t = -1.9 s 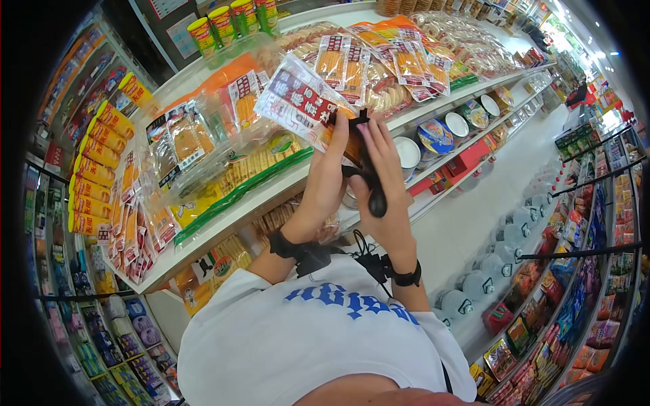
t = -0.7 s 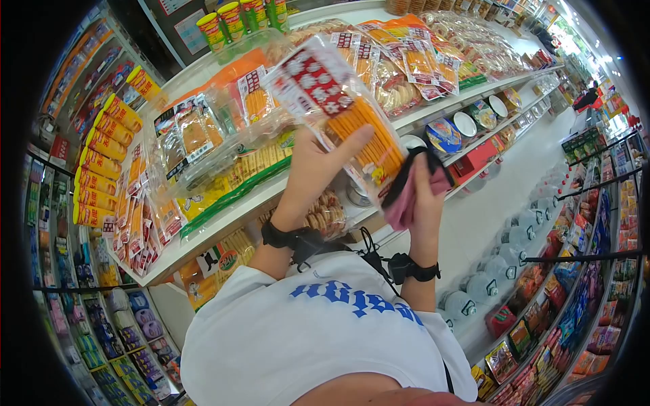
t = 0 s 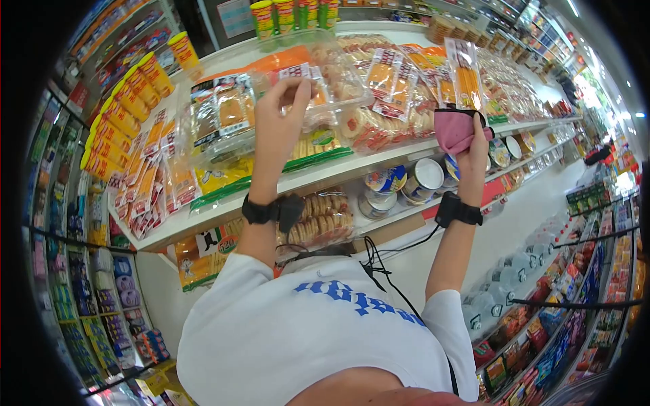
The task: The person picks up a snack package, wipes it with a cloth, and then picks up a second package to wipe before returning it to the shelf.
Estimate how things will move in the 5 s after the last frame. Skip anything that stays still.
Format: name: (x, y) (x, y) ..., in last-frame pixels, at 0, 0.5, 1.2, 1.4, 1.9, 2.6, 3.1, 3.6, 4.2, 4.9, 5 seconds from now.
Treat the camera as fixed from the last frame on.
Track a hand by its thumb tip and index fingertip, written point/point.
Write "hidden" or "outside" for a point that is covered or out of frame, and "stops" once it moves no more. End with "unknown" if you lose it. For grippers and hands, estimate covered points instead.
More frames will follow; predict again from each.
clear red-labeled packet of orange snack sticks: (464, 80) (455, 95) stops
clear red-labeled packet of orange snack sticks: (301, 89) (295, 86) (315, 38) (456, 136) (468, 148) (462, 143) (466, 170) (438, 184) (459, 171) (418, 180) (421, 139)
pink cloth with black trim: (460, 131) (440, 181) (437, 189) (434, 187) (456, 202) (455, 191) (467, 201) (478, 195) (476, 169) (449, 170) (421, 161)
left hand: (305, 85)/(311, 85) (326, 98)/(315, 103) (312, 63)/(305, 42) (409, 156)/(430, 144) (424, 193)/(457, 179) (419, 185)/(446, 173) (412, 198)/(439, 198) (435, 196)/(440, 160) (423, 200)/(457, 169) (430, 156)/(440, 152) (409, 125)/(424, 126)
right hand: (477, 114)/(469, 110) (463, 166)/(448, 157) (467, 179)/(452, 166) (465, 180)/(438, 160) (452, 204)/(454, 181) (447, 189)/(453, 169) (481, 181)/(483, 175) (476, 180)/(473, 170) (463, 171)/(466, 152) (431, 173)/(456, 146) (402, 180)/(423, 143)

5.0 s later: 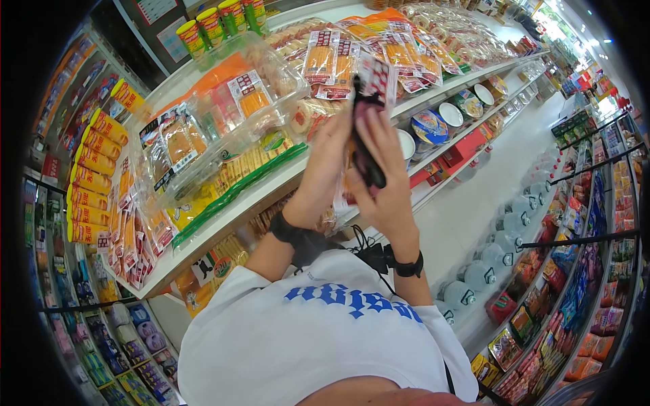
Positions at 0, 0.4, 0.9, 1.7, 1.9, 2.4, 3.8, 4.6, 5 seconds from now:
clear red-labeled packet of orange snack sticks: (366, 117) (317, 102) (350, 97) (349, 96) (353, 96) (348, 98) (354, 118) (385, 97) (379, 170)
pink cloth with black trim: (367, 142) (365, 150) (387, 167) (401, 173) (399, 176) (419, 157) (378, 151) (383, 157) (415, 158)
left hand: (344, 107)/(365, 101) (289, 86)/(318, 77) (365, 110)/(351, 88) (324, 93)/(371, 89) (329, 94)/(375, 90) (334, 100)/(349, 81) (327, 95)/(345, 87) (367, 121)/(398, 118) (396, 197)/(384, 179)
right hand: (352, 169)/(363, 122) (349, 166)/(363, 129) (363, 165)/(374, 136) (378, 163)/(381, 147) (374, 166)/(377, 150) (398, 160)/(412, 134) (368, 141)/(378, 109) (368, 158)/(379, 117) (418, 135)/(400, 140)

